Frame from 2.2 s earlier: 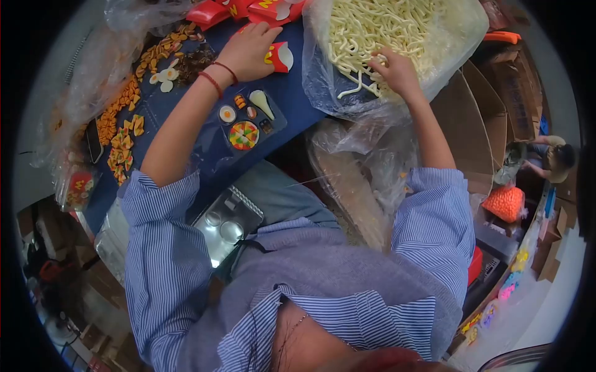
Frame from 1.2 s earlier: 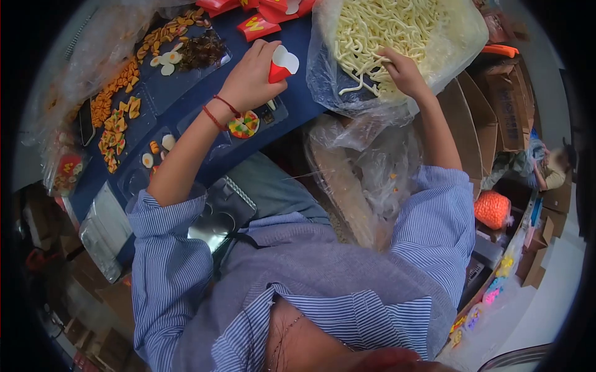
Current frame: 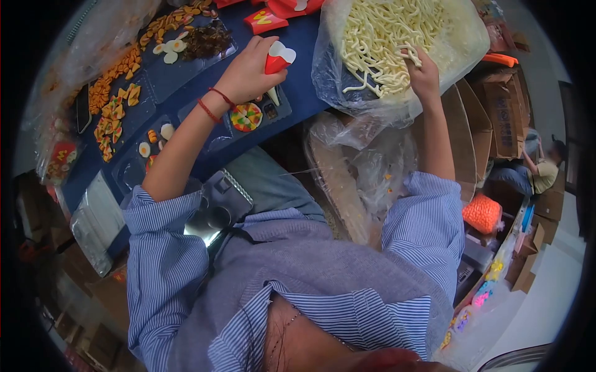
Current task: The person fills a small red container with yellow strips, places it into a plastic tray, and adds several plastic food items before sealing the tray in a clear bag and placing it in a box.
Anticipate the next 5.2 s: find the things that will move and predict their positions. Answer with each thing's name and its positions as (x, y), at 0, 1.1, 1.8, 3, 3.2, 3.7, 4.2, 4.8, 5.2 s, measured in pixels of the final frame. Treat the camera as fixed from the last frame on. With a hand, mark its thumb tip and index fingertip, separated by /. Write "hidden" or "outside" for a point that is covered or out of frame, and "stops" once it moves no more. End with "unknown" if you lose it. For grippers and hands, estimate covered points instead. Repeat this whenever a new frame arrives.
red toy fries carton: (277, 60) (283, 60) (323, 57) (103, 206) (100, 212) (112, 206) (124, 191) (132, 189) (132, 186)
bunch of pale yellow toy fries: (412, 56) (380, 63) (350, 31) (100, 192) (95, 199) (109, 185) (119, 174) (123, 172) (125, 172)
left hand: (282, 68)/(278, 36) (288, 71)/(282, 37) (326, 70)/(310, 37) (123, 176)/(94, 180) (120, 183)/(94, 188) (122, 184)/(96, 185) (137, 178)/(111, 173) (132, 169)/(125, 176) (129, 165)/(123, 170)
right hand: (405, 55)/(401, 51) (386, 63)/(376, 54) (372, 9)/(350, 2) (108, 185)/(109, 176) (112, 197)/(104, 190) (135, 136)/(136, 131) (122, 162)/(120, 161) (244, 57)/(239, 54) (357, 51)/(361, 46)

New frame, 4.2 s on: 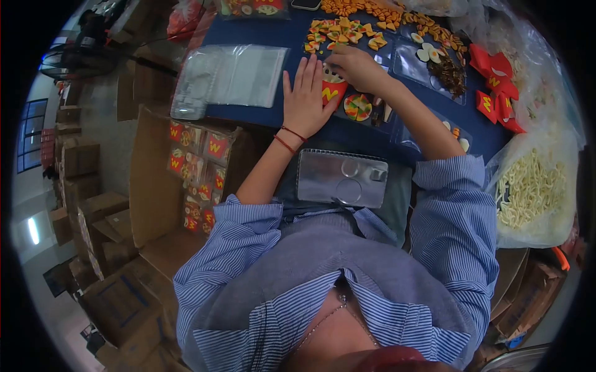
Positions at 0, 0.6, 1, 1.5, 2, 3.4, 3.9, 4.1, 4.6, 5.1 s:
red toy fries carton: (332, 92) (332, 97) (344, 98) stops
bunch of pale yellow toy fries: (331, 74) (336, 78) (345, 82) stops
left hand: (334, 95)/(319, 64) (334, 84)/(320, 80) (340, 80)/(330, 75) (342, 79)/(332, 81) (344, 75)/(339, 73) (409, 108)/(407, 105) (398, 105)/(395, 101) (401, 107)/(398, 103) (414, 115)/(412, 110) (409, 113)/(408, 109)
right hand: (333, 70)/(330, 67) (485, 129)/(483, 123) (504, 175)/(507, 175) (524, 179)/(521, 175) (505, 199)/(507, 198) (515, 189)/(506, 188) (530, 197)/(527, 189) (527, 197)/(525, 190) (496, 199)/(499, 197) (504, 199)/(502, 204)

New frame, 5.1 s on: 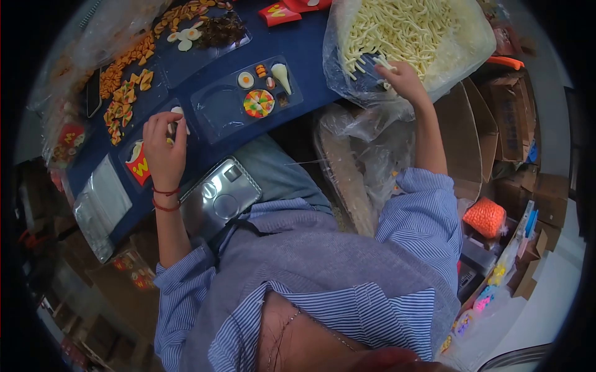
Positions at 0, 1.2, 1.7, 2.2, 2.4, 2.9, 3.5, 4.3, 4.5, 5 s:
red toy fries carton: (278, 14) (278, 14) (278, 14) (278, 14) (278, 14) (292, 13) (324, 37) (345, 52) (339, 66) (260, 78)
bunch of pale yellow toy fries: (385, 64) (372, 67) (404, 62) (365, 63) (362, 66) (387, 43) (332, 19) (361, 38) (341, 43) (256, 72)
left hand: (181, 121)/(179, 118) (189, 121)/(186, 119) (189, 123)/(186, 120) (194, 126)/(191, 124) (195, 117)/(190, 114) (290, 23)/(278, 5) (327, 52)/(312, 24) (350, 62)/(336, 27) (344, 70)/(333, 34) (281, 83)/(237, 58)
right hand: (377, 68)/(382, 74) (369, 72)/(372, 66) (394, 59)/(397, 64) (358, 64)/(364, 63) (360, 67)/(368, 70) (389, 39)/(383, 42) (343, 22)/(334, 22) (343, 46)/(337, 44) (333, 64)/(328, 61) (260, 70)/(255, 68)

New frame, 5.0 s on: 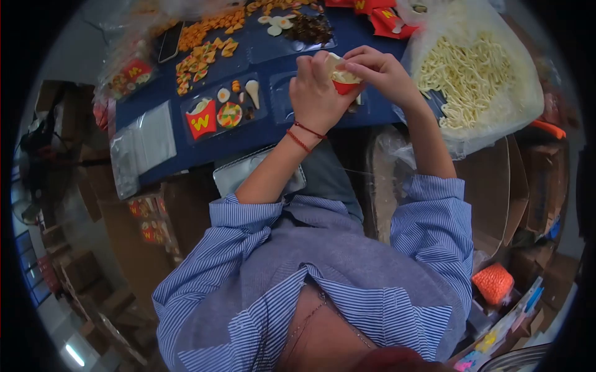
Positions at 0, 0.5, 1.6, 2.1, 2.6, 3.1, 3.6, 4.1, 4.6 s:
red toy fries carton: (344, 79) (296, 98) (278, 96) stops
bunch of pale yellow toy fries: (343, 73) (295, 78) (288, 80) stops
clear plastic tray lid: hidden hidden (249, 185) (247, 193) (249, 160) (304, 91) (291, 89) stops
clear plastic tray lid: hidden hidden hidden hidden (260, 184) (260, 184) (260, 184) (210, 122) (220, 115)
left hand: (360, 90)/(331, 56) (295, 105)/(287, 80) (248, 144)/(241, 131) (246, 180)/(239, 172) (239, 171)/(239, 168) (261, 171)/(256, 162) (258, 173)/(254, 168) (199, 144)/(179, 133) (185, 133)/(175, 128)
right hand: (347, 73)/(341, 69) (308, 92)/(308, 81) (272, 173)/(263, 153) (262, 190)/(254, 171) (280, 148)/(282, 143) (302, 84)/(290, 70) (273, 175)/(267, 166) (236, 103)/(232, 99) (227, 114)/(211, 94)

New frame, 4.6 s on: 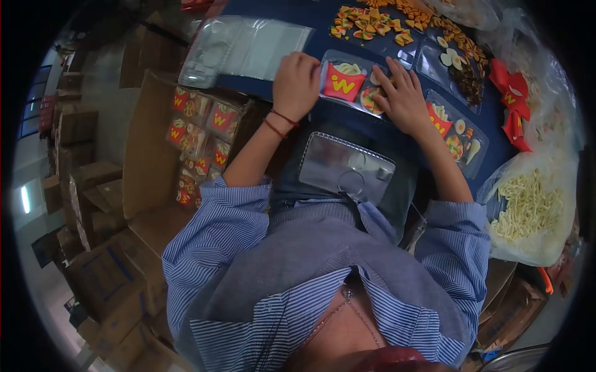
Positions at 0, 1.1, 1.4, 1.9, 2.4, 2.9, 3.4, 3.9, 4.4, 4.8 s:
red toy fries carton: (344, 84) (278, 64) (282, 46) (292, 43) (338, 60) (314, 86) (305, 86) (298, 60) (291, 53) (285, 47)
clear plastic tray of toy food: (363, 87) (303, 63) (304, 49) (313, 50) (356, 74) (337, 89) (330, 86) (320, 65) (322, 72) (312, 53)
clear plastic tray lid: (363, 86) (302, 62) (303, 48) (313, 49) (356, 74) (337, 89) (330, 85) (320, 64) (321, 71) (312, 53)
clear self-seal plastic bag: (263, 48) (265, 42) (257, 46) (261, 41) (263, 50) (264, 49) (270, 49) (268, 48) (260, 48) (294, 50)
left hand: (323, 75)/(314, 62) (258, 52)/(252, 50) (253, 56)/(250, 58) (275, 59)/(260, 56) (279, 79)/(270, 76) (271, 66)/(269, 69) (285, 74)/(274, 72) (283, 81)/(276, 82) (294, 48)/(285, 44) (331, 56)/(322, 57)
right hand: (374, 94)/(376, 66) (316, 75)/(289, 43) (309, 63)/(291, 32) (305, 70)/(304, 30) (354, 100)/(360, 55) (348, 114)/(327, 67) (344, 104)/(315, 65) (325, 84)/(311, 45) (344, 73)/(363, 50) (335, 73)/(338, 63)

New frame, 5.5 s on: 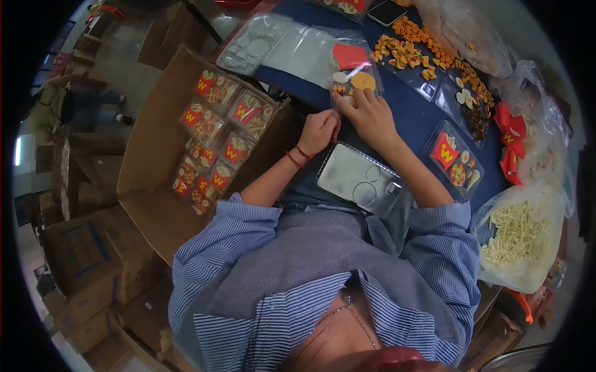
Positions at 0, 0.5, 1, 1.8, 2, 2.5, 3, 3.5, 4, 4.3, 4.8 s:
red toy fries carton: (350, 57) (344, 56) (337, 60) (344, 63) (343, 63) (342, 62) (331, 66) outside stops
red toy fries carton: (445, 152) (445, 152) (445, 152) (445, 152) (445, 152) (445, 152) (445, 152) (445, 152) (439, 146) (407, 125) (355, 97)
bunch of pale yellow toy fries: (452, 141) (452, 141) (452, 141) (452, 141) (452, 141) (452, 141) (452, 141) (452, 141) (447, 136) (417, 115) (360, 83)
clear plastic tray of toy food: (353, 73) (344, 74) (344, 80) (348, 84) (348, 84) (346, 83) (339, 84) outside stops
clear plastic tray of toy food: (454, 162) (454, 162) (454, 162) (454, 162) (454, 162) (454, 162) (454, 162) (454, 162) (449, 156) (422, 135) (374, 105)
clear plastic tray lid: (454, 161) (454, 161) (454, 161) (454, 161) (454, 161) (454, 161) (454, 161) (454, 161) (450, 155) (422, 134) (374, 104)
clear plastic tray lid: (353, 73) (344, 74) (343, 80) (348, 84) (348, 84) (346, 83) (339, 84) outside (334, 1) stops
clear self-seal plastic bag: (353, 75) (344, 77) (344, 85) (348, 88) (348, 88) (347, 86) (340, 85) outside stops
left hand: (336, 115)/(338, 129) (333, 125)/(334, 136) (320, 123)/(325, 131) (326, 133)/(328, 137) (327, 134)/(328, 138) (330, 117)/(326, 118) (331, 114)/(338, 119) (346, 9)/outside (334, 68)/(319, 66) (312, 62)/(309, 69) (304, 64)/(295, 61)
right hand: (350, 111)/(338, 95) (341, 116)/(327, 99) (358, 124)/(354, 115) (334, 138)/(337, 132) (444, 131)/(436, 135) (389, 183)/(389, 165) (354, 121)/(352, 97) (381, 24)/(391, 11) (444, 178)/(457, 149) (417, 159)/(429, 121) (380, 126)/(373, 81)

